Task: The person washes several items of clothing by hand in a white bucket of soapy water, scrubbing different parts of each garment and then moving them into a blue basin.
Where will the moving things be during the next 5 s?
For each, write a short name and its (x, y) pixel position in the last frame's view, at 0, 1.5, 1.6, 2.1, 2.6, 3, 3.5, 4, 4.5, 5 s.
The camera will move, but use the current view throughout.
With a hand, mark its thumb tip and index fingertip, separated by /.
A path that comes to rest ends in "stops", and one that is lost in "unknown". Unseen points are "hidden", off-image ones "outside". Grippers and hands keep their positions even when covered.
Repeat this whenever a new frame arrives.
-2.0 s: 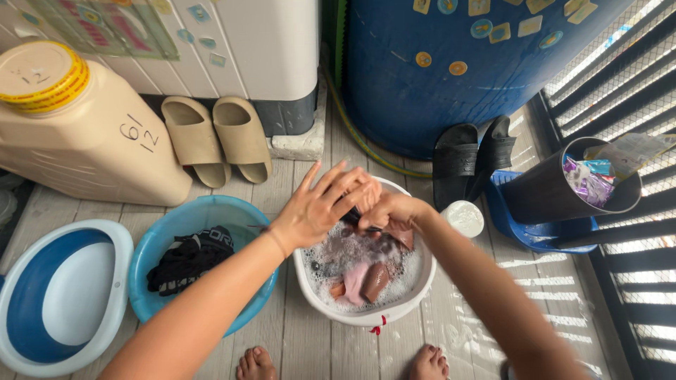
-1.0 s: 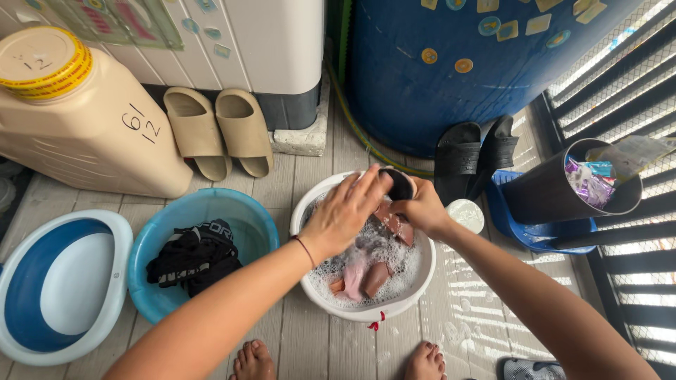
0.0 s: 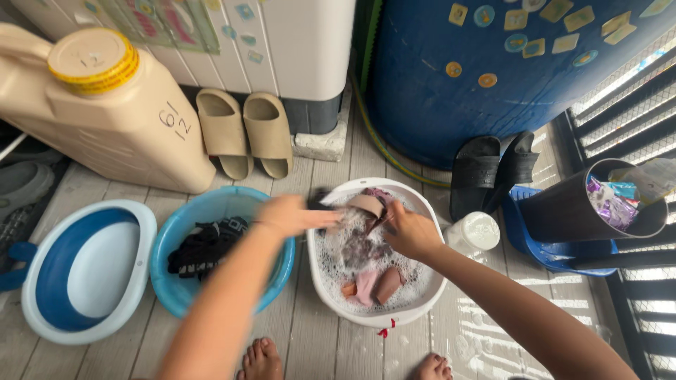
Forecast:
beige bra: (365, 204) (349, 209) (352, 192) (350, 196) (354, 196) (359, 194) (367, 231) (373, 219) (378, 211) (375, 197)
mauve underwear: hidden hidden hidden (379, 248) (437, 225) (447, 224) (391, 223) (396, 228) (402, 222) (399, 216)
black underwear: hidden (352, 245) (352, 245) (351, 254) (341, 252) (341, 252) (341, 252) (341, 252) (355, 236) (368, 216)
left hand: (328, 223)/(300, 227) (321, 208)/(329, 218) (333, 206)/(328, 207) (352, 274)/(354, 267) (323, 206)/(326, 192) (336, 196)/(335, 198) (380, 272)/(383, 272) (355, 283)/(355, 276) (356, 253)/(354, 238) (351, 228)/(355, 208)
right hand: (389, 237)/(391, 208) (388, 216)/(387, 213) (373, 224)/(369, 216) (392, 268)/(398, 257) (451, 216)/(457, 217) (455, 200)/(458, 191) (376, 253)/(380, 223) (372, 264)/(373, 246) (385, 232)/(389, 227) (403, 211)/(407, 178)

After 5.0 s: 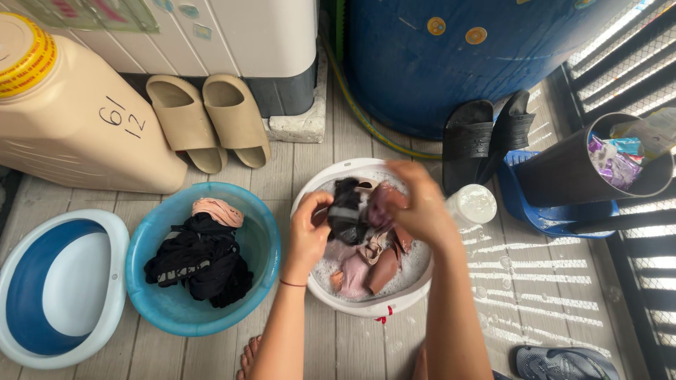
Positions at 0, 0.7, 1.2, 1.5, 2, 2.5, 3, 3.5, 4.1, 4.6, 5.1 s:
mauve underwear: (382, 206) (373, 209) (368, 210) (366, 211) (366, 211) hidden hidden hidden hidden hidden hidden
black underwear: (346, 211) (376, 209) (361, 218) (352, 239) (354, 242) (353, 233) (340, 228) (346, 216) (373, 210) (352, 229) (381, 198)
left hand: (331, 223)/(332, 201) (373, 217)/(371, 204) (334, 198)/(323, 196) (341, 254)/(336, 244) (345, 251)/(345, 243) (357, 208)/(362, 200) (351, 210)/(339, 186) (346, 166)/(339, 167) (358, 209)/(363, 187) (351, 207)/(349, 202) (372, 173)/(372, 175)
right hand: (385, 201)/(387, 164) (410, 201)/(406, 181) (405, 215)/(396, 185) (368, 246)/(377, 225) (354, 241)/(364, 228) (361, 228)/(362, 193) (366, 219)/(364, 201) (382, 232)/(390, 216) (418, 150)/(400, 166) (370, 187)/(361, 194) (378, 232)/(381, 204)

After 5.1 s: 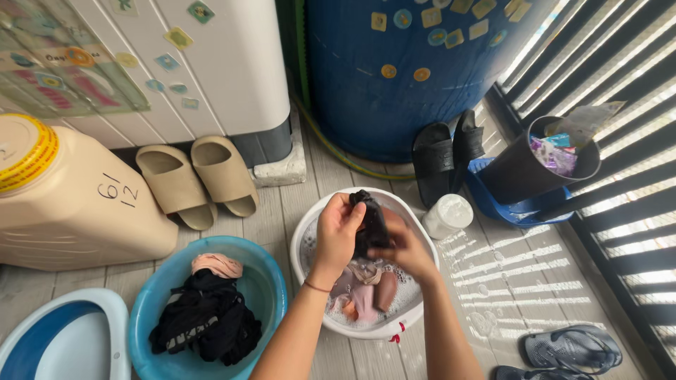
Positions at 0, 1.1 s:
black underwear: (370, 224) (355, 262)
left hand: (358, 204)/(358, 205) (350, 265)/(344, 262)
right hand: (373, 256)/(371, 230) (356, 268)/(360, 268)

